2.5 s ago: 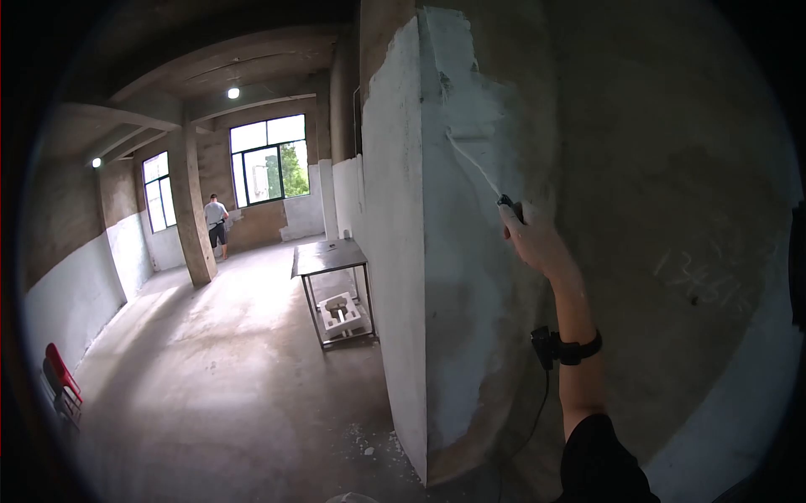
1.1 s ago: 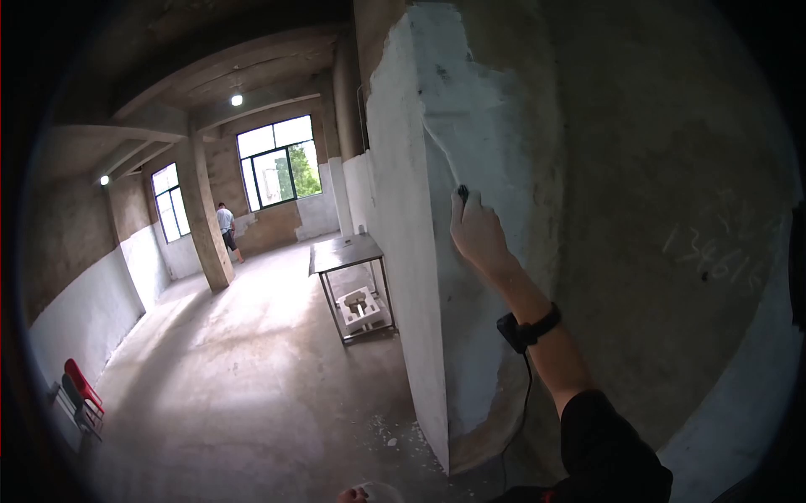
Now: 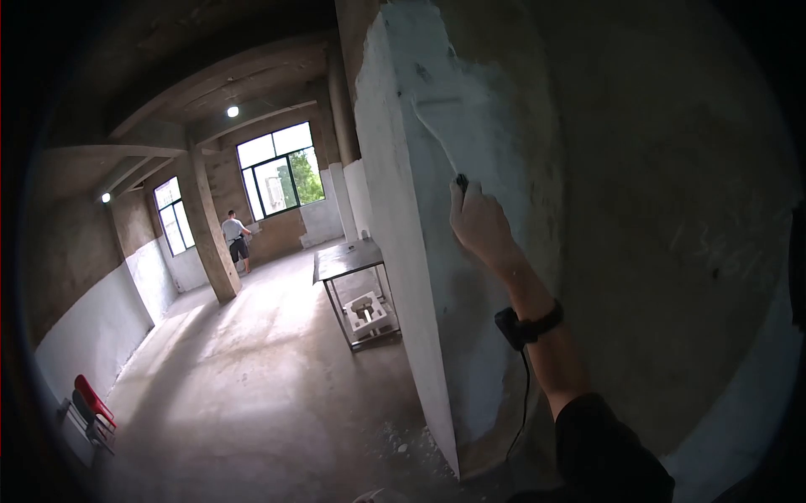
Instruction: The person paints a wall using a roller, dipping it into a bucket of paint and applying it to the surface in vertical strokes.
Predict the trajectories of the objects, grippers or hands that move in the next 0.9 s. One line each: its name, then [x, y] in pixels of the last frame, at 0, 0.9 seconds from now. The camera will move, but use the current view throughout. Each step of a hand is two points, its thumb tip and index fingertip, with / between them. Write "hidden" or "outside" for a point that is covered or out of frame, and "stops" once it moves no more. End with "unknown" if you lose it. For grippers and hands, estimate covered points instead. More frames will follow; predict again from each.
small paint roller: [436, 138] [442, 95]
right hand: [456, 188]/[470, 200] [470, 137]/[485, 149]

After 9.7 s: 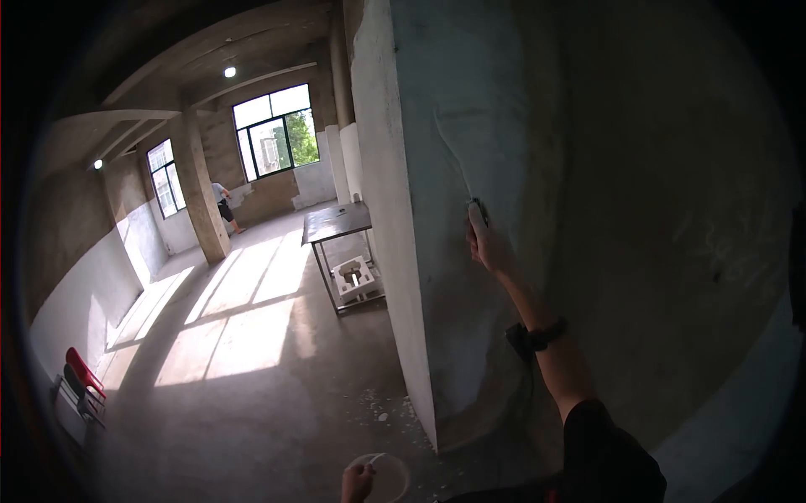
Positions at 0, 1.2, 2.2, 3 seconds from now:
small paint roller: [455, 158] [480, 333] [466, 9] [501, 258]
white paint bucket: [380, 479] [377, 478] [372, 465] [377, 471]
right hand: [472, 208]/[475, 229] [493, 366]/[492, 363] [479, 45]/[476, 70] [509, 303]/[514, 299]

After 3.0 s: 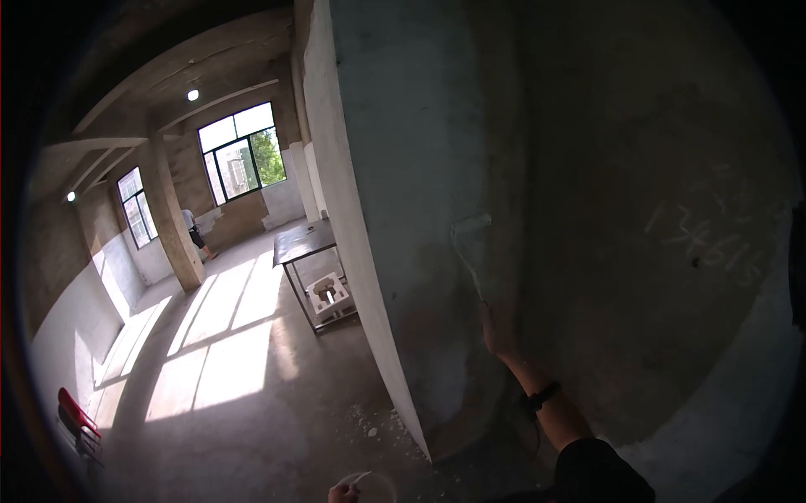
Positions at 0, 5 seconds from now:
small paint roller: [469, 265] [476, 243]
right hand: [481, 310]/[486, 305] [497, 294]/[502, 286]

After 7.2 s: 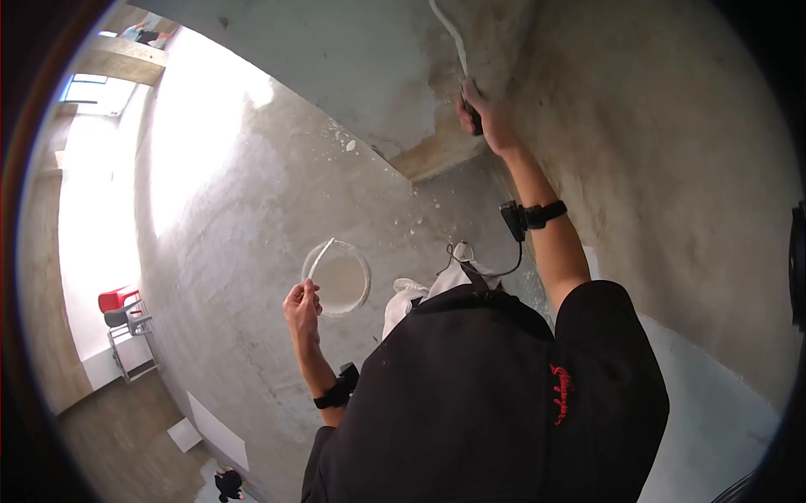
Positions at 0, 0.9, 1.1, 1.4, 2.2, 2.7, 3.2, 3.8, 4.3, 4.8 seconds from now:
small paint roller: [453, 34] [445, 33] [439, 86] [449, 129] outside [446, 130] [437, 223] [414, 223] [416, 175] [420, 177]
right hand: [467, 83]/[466, 113] [464, 92]/[469, 121] [457, 132]/[463, 155] [464, 165]/[468, 183] [423, 42]/[432, 83] [468, 167]/[466, 186] [477, 254]/[487, 259] [457, 264]/[459, 257] [413, 178]/[423, 197] [416, 181]/[423, 201]

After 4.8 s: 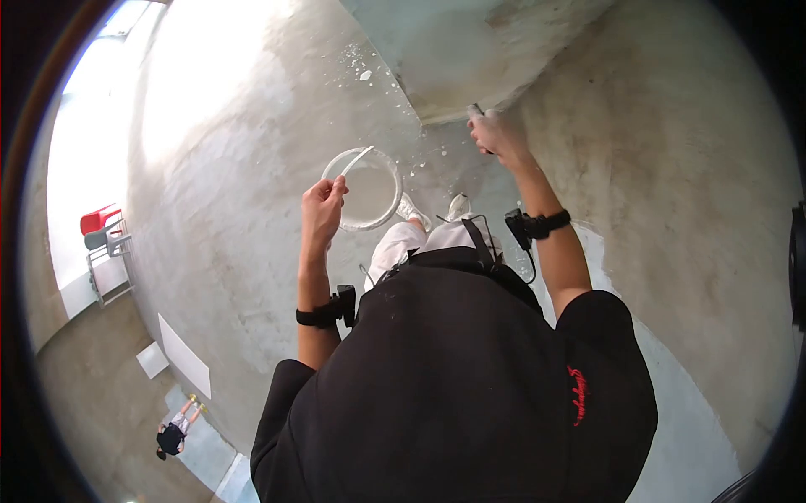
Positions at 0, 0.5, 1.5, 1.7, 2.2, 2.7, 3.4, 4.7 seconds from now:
small paint roller: [474, 106] [450, 105] [445, 118] [448, 107] [489, 52] [473, 53] [454, 56] [415, 64]
right hand: [469, 108]/[471, 128] [454, 115]/[457, 131] [465, 140]/[470, 158] [465, 138]/[469, 158] [508, 156]/[503, 174] [488, 145]/[486, 152] [467, 125]/[473, 126] [439, 114]/[445, 112]

